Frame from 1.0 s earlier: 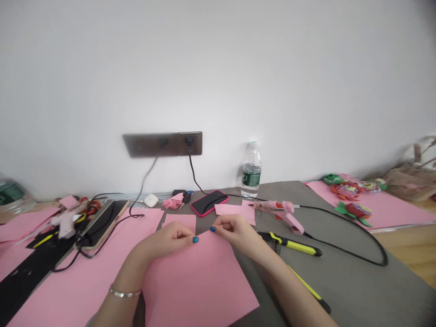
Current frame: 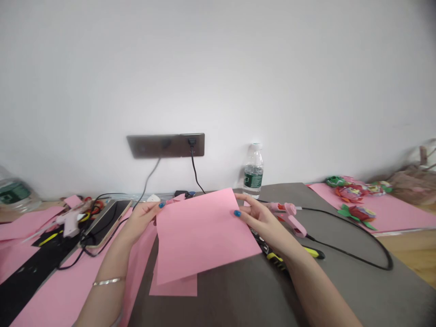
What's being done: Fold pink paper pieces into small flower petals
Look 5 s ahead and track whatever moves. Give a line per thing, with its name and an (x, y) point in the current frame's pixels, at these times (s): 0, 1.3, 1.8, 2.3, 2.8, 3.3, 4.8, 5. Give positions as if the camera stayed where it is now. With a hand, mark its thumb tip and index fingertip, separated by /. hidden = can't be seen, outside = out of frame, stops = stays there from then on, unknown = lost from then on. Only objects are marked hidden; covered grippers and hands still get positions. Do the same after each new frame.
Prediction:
creased pink paper sheet: (203, 234) (219, 266) (241, 279) (216, 233) (219, 226) (217, 222) (215, 243) (222, 252)
left hand: (165, 204)/(156, 219) (201, 232)/(205, 201) (206, 233)/(203, 227) (183, 204)/(183, 199) (193, 214)/(192, 203) (188, 212)/(186, 201) (191, 236)/(190, 211) (212, 240)/(214, 228)
right hand: (233, 210)/(227, 199) (243, 216)/(224, 199) (217, 217)/(208, 206) (223, 199)/(218, 196) (246, 201)/(236, 202) (250, 198)/(254, 218) (250, 221)/(251, 217) (240, 230)/(241, 230)

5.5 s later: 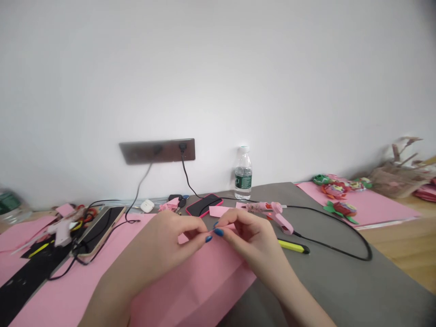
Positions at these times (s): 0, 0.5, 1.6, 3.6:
creased pink paper sheet: (198, 283) (208, 280) (197, 235) (209, 284)
left hand: (208, 234)/(210, 248) (194, 243)/(177, 263) unknown
right hand: (216, 226)/(217, 231) (234, 212)/(245, 231) (244, 231)/(241, 240) (231, 264)/(224, 263)

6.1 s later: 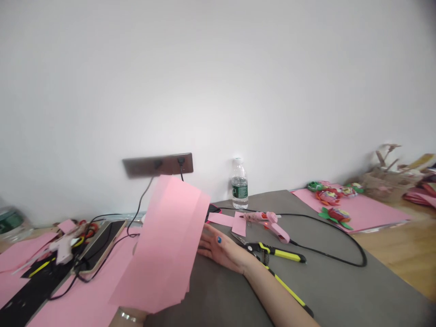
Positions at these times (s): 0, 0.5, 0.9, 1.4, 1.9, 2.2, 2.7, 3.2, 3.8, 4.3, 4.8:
creased pink paper sheet: (167, 243) (182, 246) (186, 245) (206, 264) (201, 271) (202, 275) (203, 269) (204, 258) (204, 275) (206, 274) (202, 271)
right hand: (218, 237)/(197, 223) (217, 231)/(205, 229) (217, 223)/(213, 220) (243, 246)/(238, 244) (243, 251)/(237, 252) (246, 253)/(242, 255) (244, 252)/(236, 238) (244, 248)/(246, 255) (248, 253)/(251, 264) (245, 251)/(242, 252) (247, 250)/(250, 263)

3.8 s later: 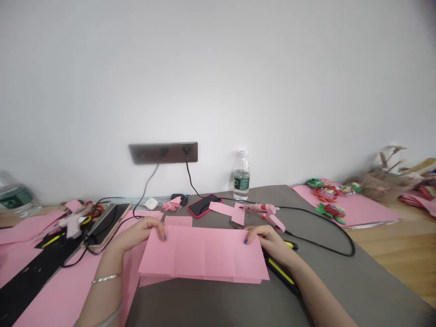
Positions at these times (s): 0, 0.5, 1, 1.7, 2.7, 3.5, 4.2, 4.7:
creased pink paper sheet: (204, 254) (207, 253) (203, 251) (209, 262) (199, 285) (204, 284) stops
left hand: (156, 235)/(162, 241) (153, 237)/(153, 240) (163, 229)/(168, 227) (177, 258)/(188, 244) (182, 274)/(189, 254) (190, 303)/(202, 267) (189, 309)/(205, 279) (186, 307)/(210, 290)
right hand: (247, 237)/(249, 247) (244, 236)/(240, 237) (245, 235)/(247, 246) (243, 237)/(248, 253) (211, 280)/(201, 257) (211, 274)/(201, 257) (216, 273)/(203, 257) (216, 272)/(203, 257)

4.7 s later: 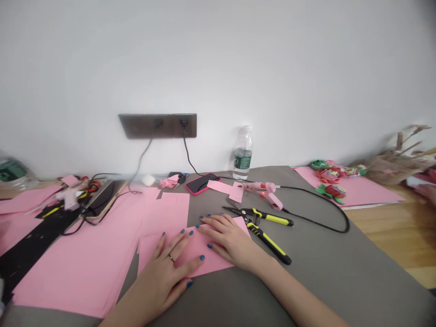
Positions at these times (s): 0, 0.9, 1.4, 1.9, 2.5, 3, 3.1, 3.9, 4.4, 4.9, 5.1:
creased pink paper sheet: (196, 251) (194, 251) (197, 253) (197, 253) (194, 250) (193, 250) (192, 250) (184, 252) (185, 251) (191, 250) (193, 256)
yellow and black snips: (260, 224) (260, 224) (260, 224) (260, 224) (260, 224) (260, 224) (260, 224) (260, 224) (260, 224) (272, 232) (292, 249)
left hand: (180, 270)/(203, 257) (188, 273)/(203, 269) (195, 261)/(203, 239) (191, 267)/(196, 238) (183, 260)/(188, 235) (183, 259)/(186, 233) (183, 259)/(187, 233) (156, 263)/(149, 238) (153, 262)/(149, 237) (154, 263)/(156, 237) (160, 270)/(160, 237)
right hand: (210, 243)/(198, 230) (210, 243)/(199, 231) (211, 243)/(198, 232) (211, 243)/(199, 232) (196, 262)/(187, 237) (194, 258)/(192, 230) (193, 256)/(192, 230) (225, 243)/(229, 221) (232, 248)/(235, 225) (285, 255)/(276, 255) (305, 278)/(297, 275)

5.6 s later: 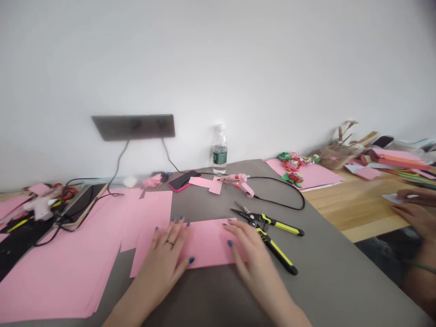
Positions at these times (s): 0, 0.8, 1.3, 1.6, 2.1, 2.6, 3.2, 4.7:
creased pink paper sheet: (198, 244) (193, 247) (181, 264) (191, 269) (186, 272) (193, 281) (198, 287) (185, 241)
left hand: (187, 254)/(189, 227) (165, 268)/(172, 239) (143, 244)/(149, 248) (145, 307)/(171, 246) (163, 312)/(194, 255) (177, 265)/(186, 245) (179, 275)/(178, 275) (182, 216)/(184, 222)
right hand: (234, 242)/(222, 229) (229, 268)/(219, 239) (230, 248)/(232, 220) (229, 244)/(227, 246) (241, 279)/(222, 241) (231, 286)/(222, 245) (238, 265)/(232, 235) (195, 211)/(198, 224)

